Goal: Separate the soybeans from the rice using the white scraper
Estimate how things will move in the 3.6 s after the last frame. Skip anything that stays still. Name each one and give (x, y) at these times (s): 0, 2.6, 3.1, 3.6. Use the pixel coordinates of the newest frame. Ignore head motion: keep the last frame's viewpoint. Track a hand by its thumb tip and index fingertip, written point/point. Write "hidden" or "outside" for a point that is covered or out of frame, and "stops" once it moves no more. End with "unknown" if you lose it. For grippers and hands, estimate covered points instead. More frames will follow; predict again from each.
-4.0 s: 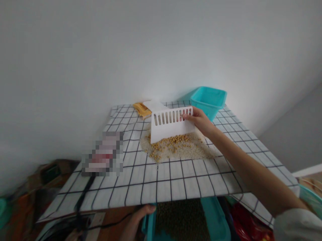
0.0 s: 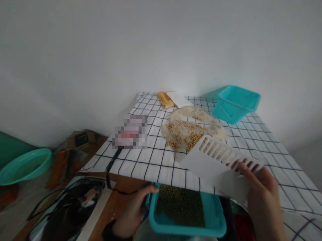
white slotted plastic scraper: (220, 165) (244, 158) (245, 160) (234, 169)
teal bin holding beans: (186, 211) hidden hidden (192, 217)
right hand: (237, 164)/(237, 165) (264, 159)/(266, 163) (267, 162)/(271, 167) (254, 169)/(257, 170)

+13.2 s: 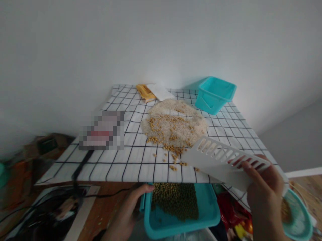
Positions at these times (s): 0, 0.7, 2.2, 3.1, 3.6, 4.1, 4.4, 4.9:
white slotted plastic scraper: (225, 163) (219, 158) (212, 154) (211, 159) (209, 167) (205, 155) (210, 154) (211, 153)
left hand: (149, 202)/(149, 191) (143, 208)/(151, 190) (144, 202)/(150, 189) (144, 207)/(149, 191) (146, 206)/(150, 190) (146, 208)/(148, 191) (146, 207)/(150, 190) (142, 207)/(149, 191)
right hand: (241, 161)/(244, 161) (235, 157)/(237, 158) (226, 153)/(228, 155) (226, 158)/(228, 159) (224, 162)/(227, 162) (219, 152)/(221, 154) (224, 151)/(226, 153) (224, 151)/(225, 152)

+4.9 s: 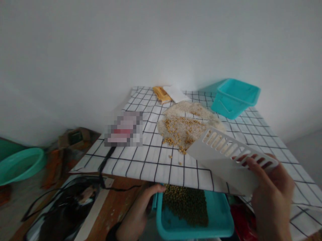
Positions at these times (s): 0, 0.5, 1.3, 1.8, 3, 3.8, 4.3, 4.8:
white slotted plastic scraper: (231, 159) (221, 152) (216, 155) (226, 154) (225, 160) (214, 155) (211, 152) (214, 154)
teal bin holding beans: (194, 212) (190, 209) (187, 208) (184, 207) (187, 206) (188, 207) (185, 206) (184, 205)
left hand: (156, 205)/(163, 190) (153, 200)/(158, 189) (155, 205)/(157, 188) (151, 205)/(154, 188) (158, 204)/(158, 187) (157, 206)/(158, 187) (155, 204)/(155, 186) (151, 200)/(154, 187)
right hand: (247, 159)/(247, 160) (236, 151)/(239, 153) (231, 155)/(234, 156) (241, 155)/(246, 157) (239, 159)/(243, 160) (230, 154)/(232, 156) (226, 151)/(231, 152) (227, 154)/(232, 154)

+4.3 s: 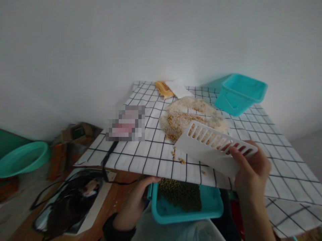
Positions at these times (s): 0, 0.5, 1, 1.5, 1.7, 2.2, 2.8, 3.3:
white slotted plastic scraper: (214, 148) (216, 150) (208, 146) (203, 158) (207, 165) (210, 148) (211, 137) (196, 134)
left hand: (156, 197)/(157, 181) (152, 194)/(156, 181) (153, 195)/(156, 181) (151, 195)/(156, 182) (153, 195)/(157, 182) (153, 191)/(158, 183) (157, 202)/(159, 183) (150, 189)/(155, 181)
right hand: (229, 147)/(234, 149) (231, 150)/(236, 151) (223, 146)/(226, 149) (222, 154)/(223, 158) (227, 158)/(227, 162) (226, 146)/(228, 149) (225, 137)/(228, 140) (209, 134)/(210, 136)

